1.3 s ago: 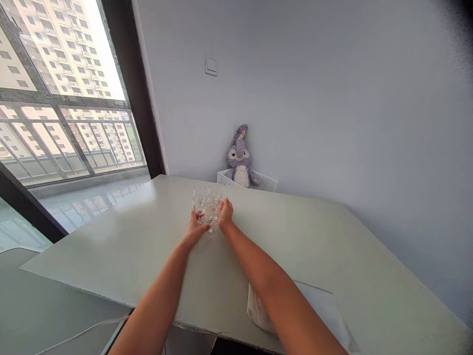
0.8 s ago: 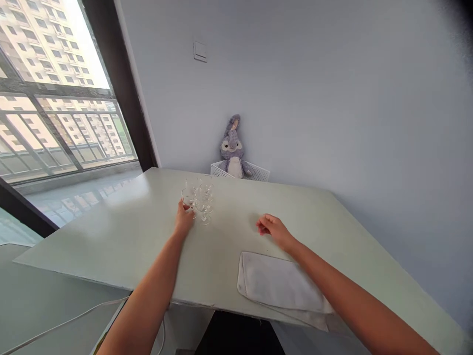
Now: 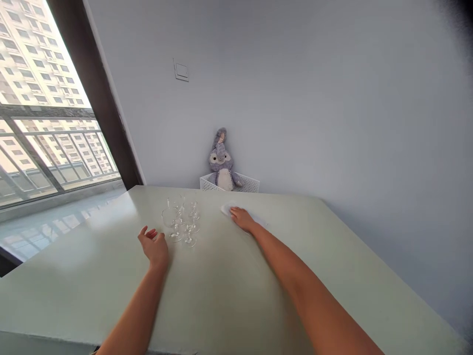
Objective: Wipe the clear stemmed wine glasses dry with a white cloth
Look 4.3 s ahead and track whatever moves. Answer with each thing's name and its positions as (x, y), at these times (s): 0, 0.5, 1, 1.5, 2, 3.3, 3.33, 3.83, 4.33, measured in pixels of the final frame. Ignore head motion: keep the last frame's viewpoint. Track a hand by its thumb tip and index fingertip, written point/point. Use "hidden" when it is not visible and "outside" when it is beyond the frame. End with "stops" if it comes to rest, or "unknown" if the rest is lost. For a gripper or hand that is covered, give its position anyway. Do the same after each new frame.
white cloth: (238, 215) (299, 220) (301, 232) (258, 248) (277, 239) (281, 256) stops
clear stemmed wine glass: (190, 227) (190, 227) (190, 227) (188, 224) (236, 221) (248, 234) stops
left hand: (161, 235)/(147, 227) (157, 234)/(142, 228) (175, 244)/(174, 243) (180, 230)/(188, 231) (231, 219)/(229, 219) (252, 246)/(251, 227) stops
right hand: (232, 216)/(228, 211) (301, 216)/(296, 210) (291, 231)/(294, 227) (252, 248)/(249, 249) (278, 226)/(276, 227) (262, 240)/(256, 241) (260, 242)/(255, 242) (262, 239)/(251, 245) unknown

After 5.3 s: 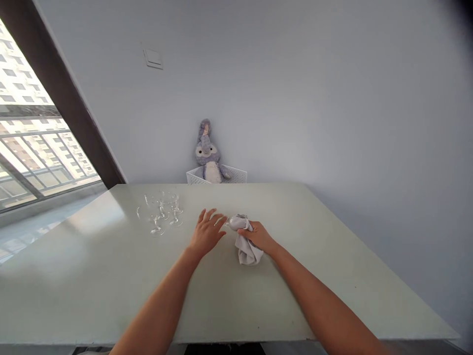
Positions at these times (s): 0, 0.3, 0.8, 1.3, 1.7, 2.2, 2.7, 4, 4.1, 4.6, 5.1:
white cloth: (247, 244) (256, 244) (229, 218) (258, 232) (238, 241) (233, 257) (227, 238) (219, 263) stops
clear stemmed wine glass: (231, 223) (235, 222) (229, 225) (238, 222) (243, 212) (220, 220) (207, 219) (278, 192) stops
left hand: (227, 232)/(226, 219) (224, 229)/(226, 226) (228, 233)/(226, 236) (230, 229)/(232, 222) (233, 232)/(237, 233) (226, 221)/(222, 212) (210, 212)/(205, 213) (229, 235)/(229, 224) (228, 234)/(230, 225) (189, 218)/(187, 218) (170, 214)/(169, 215)
right hand: (239, 231)/(239, 233) (248, 228)/(247, 229) (230, 235)/(227, 224) (252, 212)/(241, 217) (240, 223)/(237, 226) (230, 241)/(229, 240) (229, 242)/(226, 235) (275, 194)/(275, 193) (276, 195)/(276, 193) (291, 201)/(293, 198) (223, 234)/(234, 245)

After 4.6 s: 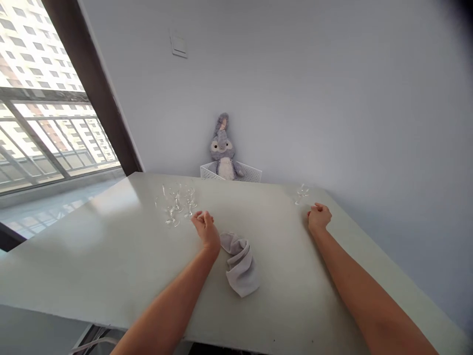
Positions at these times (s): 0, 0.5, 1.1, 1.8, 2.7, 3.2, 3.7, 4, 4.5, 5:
white cloth: (239, 264) (239, 264) (251, 263) (275, 236) (270, 249) (268, 257) (273, 257) (259, 249) (261, 242) (275, 227)
clear stemmed wine glass: (189, 204) (189, 204) (191, 204) (240, 217) (248, 228) (250, 227) (249, 227) (253, 231) (251, 233) (250, 223)
left hand: (205, 213)/(203, 213) (186, 207)/(184, 207) (181, 207)/(191, 207) (237, 219)/(234, 209) (255, 237)/(254, 218) (255, 236)/(255, 219) (255, 237)/(257, 220) (249, 230)/(253, 222) (249, 242)/(247, 230) (244, 230)/(238, 223)
right hand: (312, 207)/(314, 204) (239, 234)/(249, 247) (248, 247)/(248, 242) (267, 233)/(268, 217) unknown

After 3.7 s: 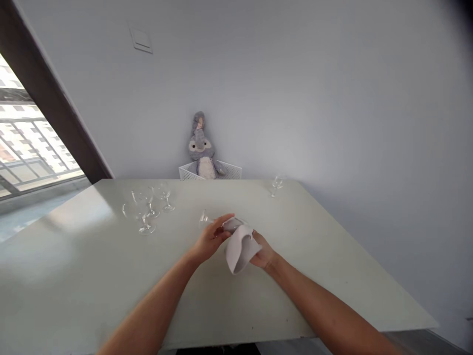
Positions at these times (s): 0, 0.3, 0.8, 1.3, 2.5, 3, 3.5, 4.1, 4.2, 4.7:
white cloth: (241, 248) (230, 242) (234, 235) (246, 219) (237, 229) (235, 243) (232, 243) (234, 228) (233, 228) (212, 251)
clear stemmed wine glass: (223, 223) (229, 227) (228, 229) (226, 219) (238, 218) (230, 217) (217, 222) (208, 215) (208, 215) (196, 210)
left hand: (230, 232)/(232, 215) (225, 226)/(230, 217) (227, 238)/(225, 226) (221, 227)/(216, 221) (228, 233)/(233, 219) (227, 224)/(224, 211) (225, 220)/(217, 216) (210, 212)/(206, 212) (207, 211)/(205, 212) (198, 208)/(192, 205)
right hand: (238, 236)/(233, 236) (235, 244)/(226, 235) (242, 239)/(232, 234) (251, 226)/(242, 218) (235, 234)/(233, 234) (232, 236)/(231, 240) (232, 246)/(232, 241) (230, 239)/(235, 224) (229, 240)/(234, 226) (215, 273)/(219, 251)

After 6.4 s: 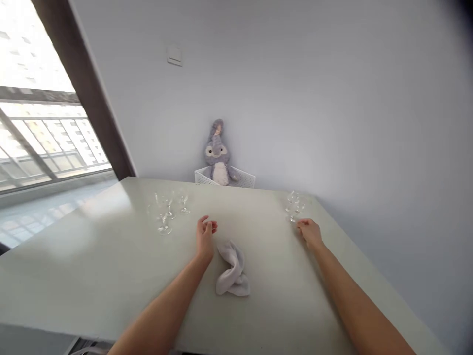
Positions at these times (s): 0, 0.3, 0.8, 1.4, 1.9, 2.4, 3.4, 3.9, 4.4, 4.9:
white cloth: (233, 270) (233, 270) (229, 274) (254, 246) (243, 251) (241, 251) (252, 257) (243, 254) (270, 218) (261, 236)
clear stemmed wine glass: (183, 203) (183, 203) (186, 203) (212, 207) (229, 224) (233, 230) (236, 229) (239, 231) (229, 220) (250, 233)
left hand: (212, 223)/(209, 218) (189, 212)/(180, 212) (190, 203)/(185, 200) (205, 206)/(210, 210) (233, 228)/(230, 219) (239, 237)/(241, 224) (239, 235)/(243, 225) (232, 234)/(237, 227) (223, 228)/(221, 224) (240, 241)/(239, 232)
right hand: (297, 223)/(298, 223) (275, 233)/(275, 236) (228, 266)/(230, 258) (266, 224)/(267, 222) (244, 240)/(239, 229) (244, 241)/(236, 242) (246, 243)/(239, 243) (247, 241)/(241, 238) (263, 235)/(255, 219) (263, 223)/(251, 228)

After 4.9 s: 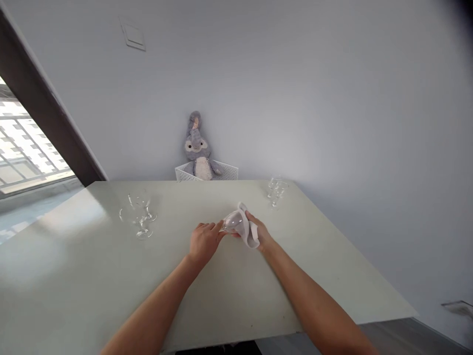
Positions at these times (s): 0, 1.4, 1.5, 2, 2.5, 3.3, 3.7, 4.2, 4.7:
white cloth: (244, 225) (231, 253) (232, 252) (232, 252) (232, 252) (229, 248) (244, 235) (251, 241) (236, 253)
clear stemmed wine glass: (233, 223) (208, 207) (214, 210) (253, 206) (289, 203) stops
clear stemmed wine glass: (137, 220) (137, 220) (137, 220) (137, 220) (137, 220) (137, 220) (138, 220) (187, 211) (218, 219)
left hand: (225, 233)/(223, 225) (210, 220)/(214, 224) (215, 222)/(218, 221) (226, 233)/(224, 215) (214, 222)/(206, 210) (162, 222)/(161, 222) (119, 230)/(137, 221) (177, 207)/(181, 209) (221, 220)/(218, 212)
right hand: (245, 212)/(235, 219) (236, 241)/(234, 231) (235, 232)/(235, 223) (248, 214)/(248, 213) (283, 207)/(284, 207) (239, 226)/(244, 232) (253, 208)/(254, 211) (259, 216)/(265, 214) (234, 234)/(231, 226)

